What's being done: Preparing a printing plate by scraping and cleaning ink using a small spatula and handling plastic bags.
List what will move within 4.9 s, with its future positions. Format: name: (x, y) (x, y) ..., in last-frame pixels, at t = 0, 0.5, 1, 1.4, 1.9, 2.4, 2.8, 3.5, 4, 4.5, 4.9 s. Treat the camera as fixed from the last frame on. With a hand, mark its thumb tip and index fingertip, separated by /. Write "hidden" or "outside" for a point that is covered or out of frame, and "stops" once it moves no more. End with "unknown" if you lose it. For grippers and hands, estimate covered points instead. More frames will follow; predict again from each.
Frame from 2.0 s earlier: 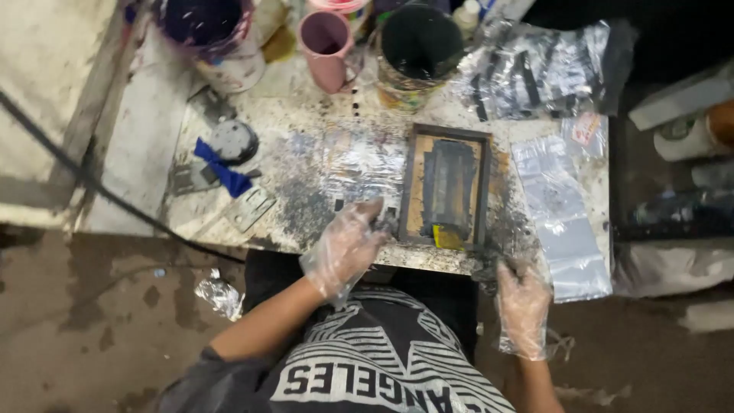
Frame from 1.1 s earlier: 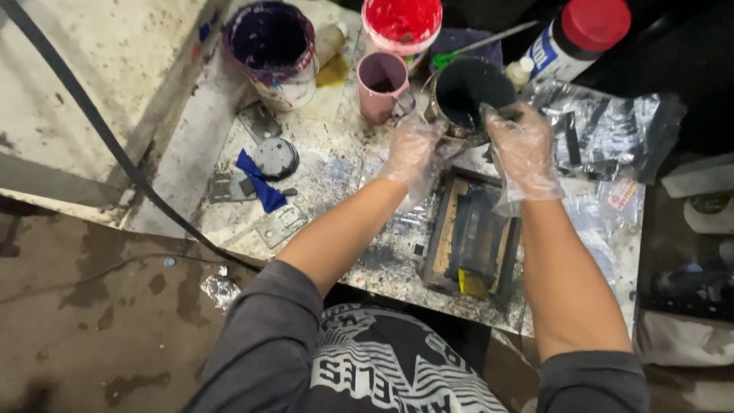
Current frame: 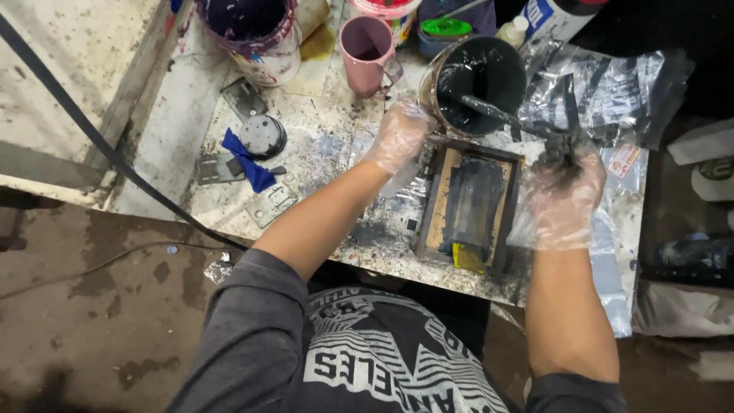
paint-stained can of dark ink: (474, 87) (478, 89) (479, 89) (475, 82) (459, 66) stops
long ink-coated spatula: (510, 119) (505, 118) (499, 116) (501, 114) (547, 179) (520, 200) (518, 198) (525, 203) (524, 208) (524, 221) (524, 222)
dark ink-stained rag: (557, 161) (550, 151) (543, 149) (545, 148) (580, 221) (552, 230) (543, 226) (531, 224) (524, 228) (521, 238) (521, 240)
left hand: (422, 120)/(421, 121) (417, 107)/(417, 111) (424, 115)/(421, 97) (428, 117)/(426, 99) (429, 99)/(426, 102) (356, 173)/(364, 184) (347, 213)/(333, 189) (356, 220)/(344, 190) (368, 221)/(360, 221) (373, 230)/(359, 209) (373, 231)/(360, 209)
right hand: (575, 140)/(580, 137) (570, 135)/(570, 130) (559, 131)/(564, 131) (563, 128)/(564, 127) (606, 204)/(587, 199) (569, 220)/(571, 220) (562, 223)/(568, 219) (550, 216)/(562, 218) (547, 222)/(555, 220) (542, 234)/(544, 230) (540, 233)/(543, 229)

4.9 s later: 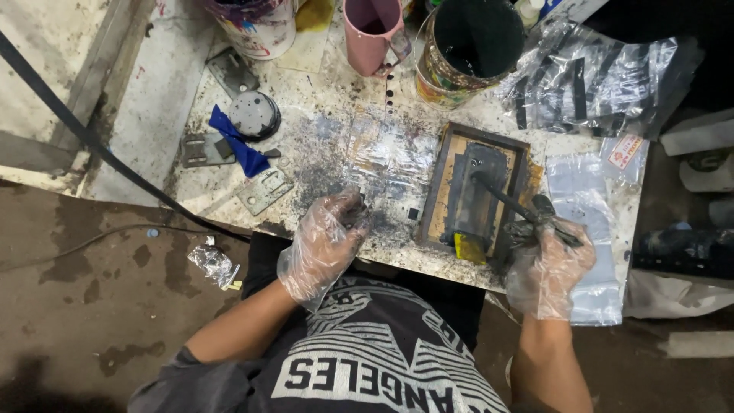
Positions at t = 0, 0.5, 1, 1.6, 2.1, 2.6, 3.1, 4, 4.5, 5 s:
long ink-coated spatula: (526, 212) (542, 202) (501, 75) (520, 58) (520, 58) (520, 58) (520, 58) (520, 58) hidden hidden
small yellow squeegee: (469, 247) (469, 247) (469, 247) (469, 247) (463, 245) (476, 215) (484, 158) (483, 166) (481, 167) (477, 191)
dark ink-stained rag: (523, 231) (544, 223) (501, 100) (533, 111) hidden hidden hidden hidden hidden hidden
left hand: (378, 222)/(364, 199) (372, 226)/(358, 194) (382, 228)/(376, 208) (373, 231)/(363, 208) (418, 237)/(420, 205) (413, 218)/(418, 201) (422, 221)/(424, 204) (426, 224)/(428, 205) (422, 222)/(430, 201) (429, 224)/(431, 197)
right hand: (542, 224)/(545, 220) (554, 212)/(563, 212) (516, 71)/(527, 71) (550, 89)/(555, 87) (473, 279)/(471, 253) (482, 229)/(482, 224) (492, 171)/(497, 161) (496, 174)/(497, 174) (493, 179)/(495, 175) (491, 204)/(495, 204)

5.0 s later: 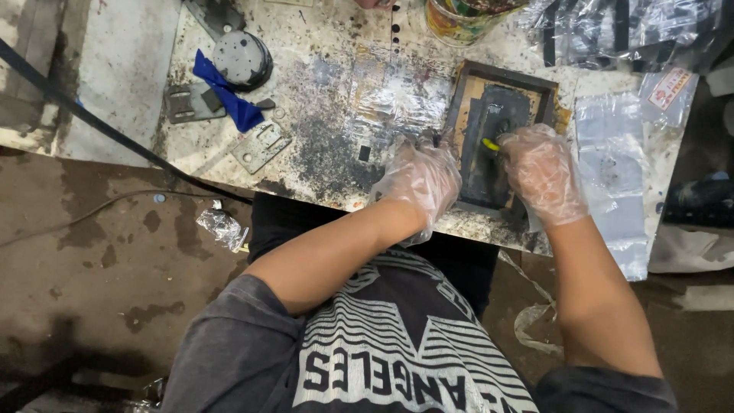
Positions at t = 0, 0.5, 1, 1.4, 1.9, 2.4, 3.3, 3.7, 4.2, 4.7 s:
small yellow squeegee: (491, 145) (484, 180) (506, 105) (497, 113) (486, 155) (480, 182) (488, 151) (479, 188) (478, 200) (479, 204)
right hand: (506, 158)/(511, 158) (499, 196)/(500, 191) (515, 123)/(518, 110) (509, 128)/(511, 122) (502, 165)/(502, 166) (497, 196)/(498, 194) (505, 164)/(502, 163) (497, 206)/(493, 201) (492, 216)/(492, 204) (485, 229)/(489, 215)

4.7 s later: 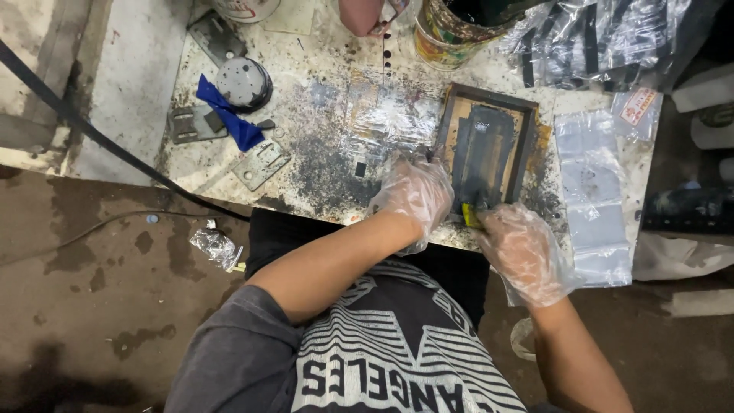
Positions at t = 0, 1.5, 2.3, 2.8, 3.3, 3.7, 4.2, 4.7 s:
small yellow squeegee: (470, 215) (472, 190) (473, 219) (479, 208) stops
dark ink-stained rag: hidden hidden hidden (559, 214) (546, 195) (548, 187) (544, 188) (542, 187)
left hand: (436, 196)/(434, 171) (434, 192)/(429, 172) (429, 200)/(433, 168) (430, 191)/(428, 167) (424, 186)/(411, 189) (390, 209)/(385, 202) (425, 198)/(414, 196) (412, 206)/(401, 202)
right hand: (476, 238)/(480, 225) (491, 200)/(493, 200) (482, 256)/(488, 225) (564, 218)/(561, 210) (571, 225)/(562, 215) (570, 232)/(565, 216) (572, 250)/(562, 221) (572, 247)/(558, 220)

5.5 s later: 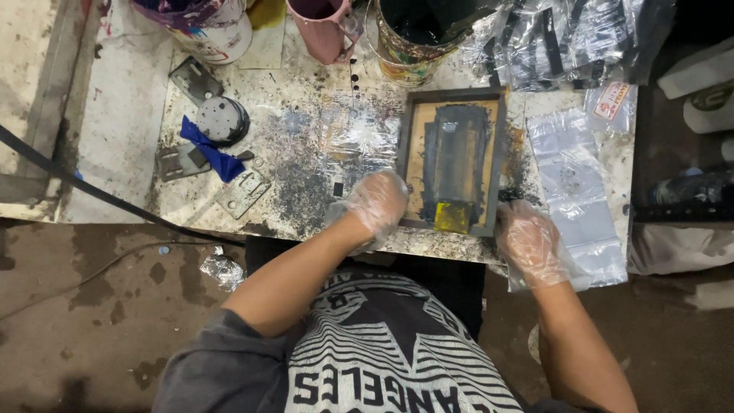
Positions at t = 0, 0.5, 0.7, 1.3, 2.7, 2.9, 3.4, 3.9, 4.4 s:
wooden screen printing frame: (452, 162) (388, 151) (392, 154) (386, 158) (364, 156) (370, 151) (402, 162) (409, 161) (410, 160)
dark ink-stained rag: (510, 204) (510, 199) (509, 196) (515, 182) (519, 175) (503, 189) stops
left hand: (397, 203)/(392, 208) (326, 193)/(316, 199) (332, 191)/(316, 195) (325, 199)/(316, 201) (303, 219)/(290, 209) (336, 205)/(322, 204) (352, 203)/(342, 203) (349, 198)/(335, 197) (346, 194)/(328, 189)
right hand: (527, 220)/(519, 208) (539, 249)/(525, 231) (529, 219)/(526, 223) (511, 199)/(510, 182) (509, 191)/(507, 179) (497, 207)/(495, 194) (494, 216)/(488, 206) stops

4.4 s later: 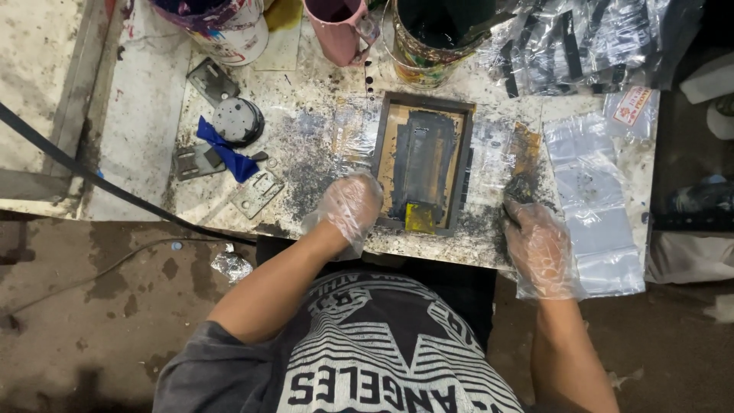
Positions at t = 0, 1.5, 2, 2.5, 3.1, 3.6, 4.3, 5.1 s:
small yellow squeegee: (420, 217) (420, 217) (416, 213) (440, 164) (441, 134) (438, 151) (431, 199) (438, 137)
dark ink-stained rag: (520, 192) (521, 209) hidden hidden hidden hidden hidden hidden
left hand: (359, 196)/(341, 191) (340, 185)/(340, 174) (374, 204)/(358, 203) (327, 175)/(369, 163) (363, 199)/(366, 175) stops
right hand: (508, 224)/(506, 208) (514, 220)/(520, 209) (415, 238)/(414, 219) (428, 186)/(431, 177) (441, 148)/(443, 140) (441, 166)/(443, 166) (431, 213)/(429, 203) (441, 146)/(442, 151)

